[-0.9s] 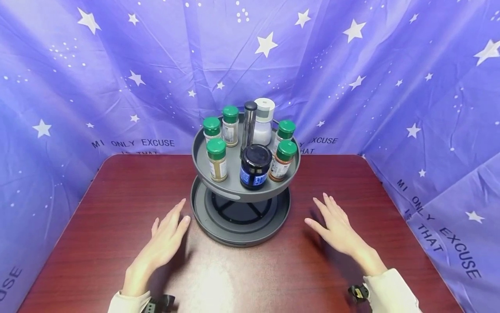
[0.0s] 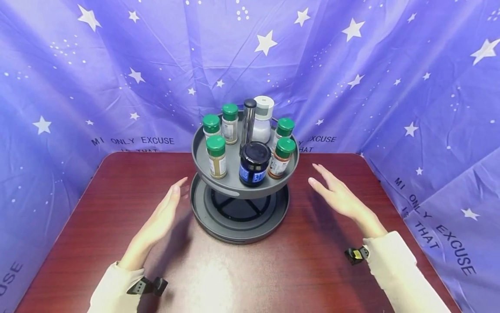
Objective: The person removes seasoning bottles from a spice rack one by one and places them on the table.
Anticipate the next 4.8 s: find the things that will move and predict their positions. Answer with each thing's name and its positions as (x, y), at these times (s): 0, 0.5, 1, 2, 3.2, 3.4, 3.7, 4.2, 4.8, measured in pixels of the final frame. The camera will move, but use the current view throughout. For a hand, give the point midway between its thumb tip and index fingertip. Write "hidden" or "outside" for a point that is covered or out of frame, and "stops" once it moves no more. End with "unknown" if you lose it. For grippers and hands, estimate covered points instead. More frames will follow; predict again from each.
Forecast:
left hand: (187, 182) (186, 162) (190, 148) (201, 124) (210, 126) stops
right hand: (319, 172) (318, 155) (313, 134) (290, 125) (289, 126) (292, 118) (289, 94) (265, 100) (256, 117)

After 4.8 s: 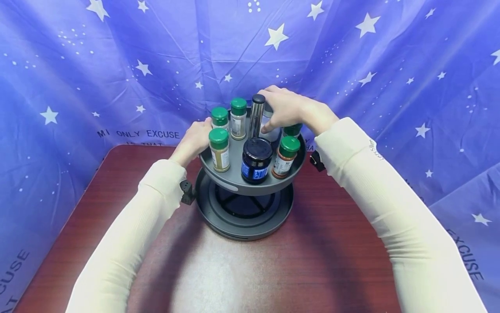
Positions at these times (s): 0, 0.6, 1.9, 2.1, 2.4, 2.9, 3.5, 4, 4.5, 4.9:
white salt grinder bottle: (270, 124) (269, 122) (277, 109) (279, 105) (286, 101) (300, 100) (316, 102) (325, 114) (329, 128) (330, 141)
right hand: (265, 113) (267, 113) (280, 99) (284, 93) (291, 89) (306, 86) (322, 84) (330, 96) (333, 119) (335, 132)

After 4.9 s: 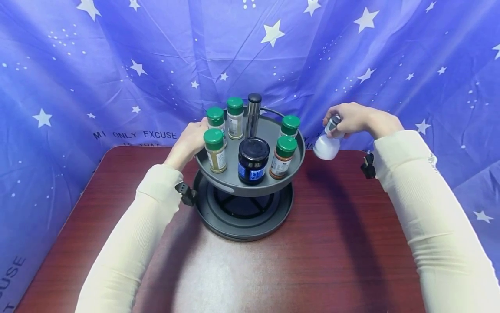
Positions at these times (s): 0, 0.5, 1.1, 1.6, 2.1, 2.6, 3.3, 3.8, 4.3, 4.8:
white salt grinder bottle: (329, 139) (331, 150) (328, 162) (332, 166) (327, 170) stops
right hand: (334, 130) (337, 144) (335, 155) (341, 158) (336, 164) (335, 167) (334, 166) (330, 158) (328, 141) (331, 129)

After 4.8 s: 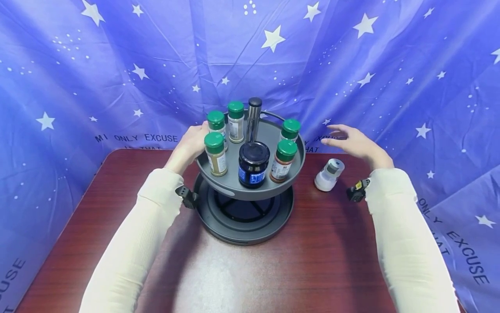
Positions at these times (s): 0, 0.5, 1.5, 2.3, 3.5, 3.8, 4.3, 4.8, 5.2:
green-capped spice jar with black and white label: (289, 134) (289, 134) (289, 134) (289, 134) (289, 136) (289, 135) (291, 134) (300, 129) (307, 124)
right hand: (331, 133) (332, 123) (312, 123) (297, 132) (296, 139) (295, 137) (293, 134) (299, 125) (308, 117)

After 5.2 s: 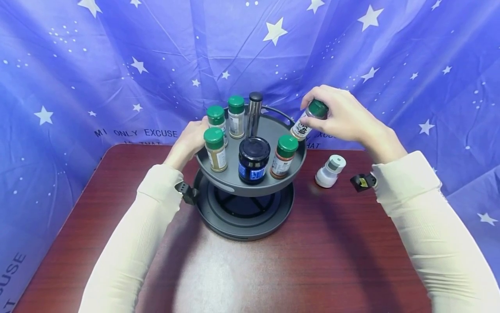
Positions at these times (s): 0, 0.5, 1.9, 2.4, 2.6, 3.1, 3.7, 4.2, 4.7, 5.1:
green-capped spice jar with black and white label: (309, 120) (320, 118) (336, 120) (345, 120) (349, 122) (358, 132) (357, 149) (354, 157) (351, 164) (347, 170)
right hand: (310, 113) (323, 112) (341, 114) (350, 116) (353, 117) (363, 130) (365, 147) (363, 155) (360, 164) (357, 166)

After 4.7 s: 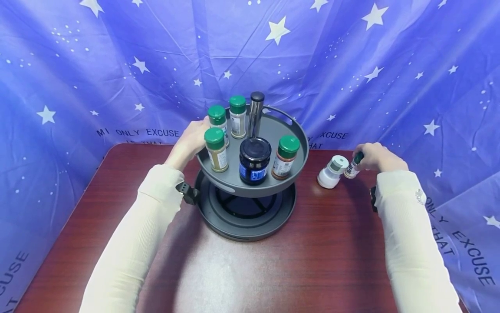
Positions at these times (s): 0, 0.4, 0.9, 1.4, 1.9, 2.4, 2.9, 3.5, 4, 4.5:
green-capped spice jar with black and white label: (354, 165) (350, 171) (348, 174) stops
right hand: (363, 164) (360, 167) (357, 171) (357, 174) (357, 173) (357, 171) (355, 166) (343, 159) (339, 154) (336, 148)

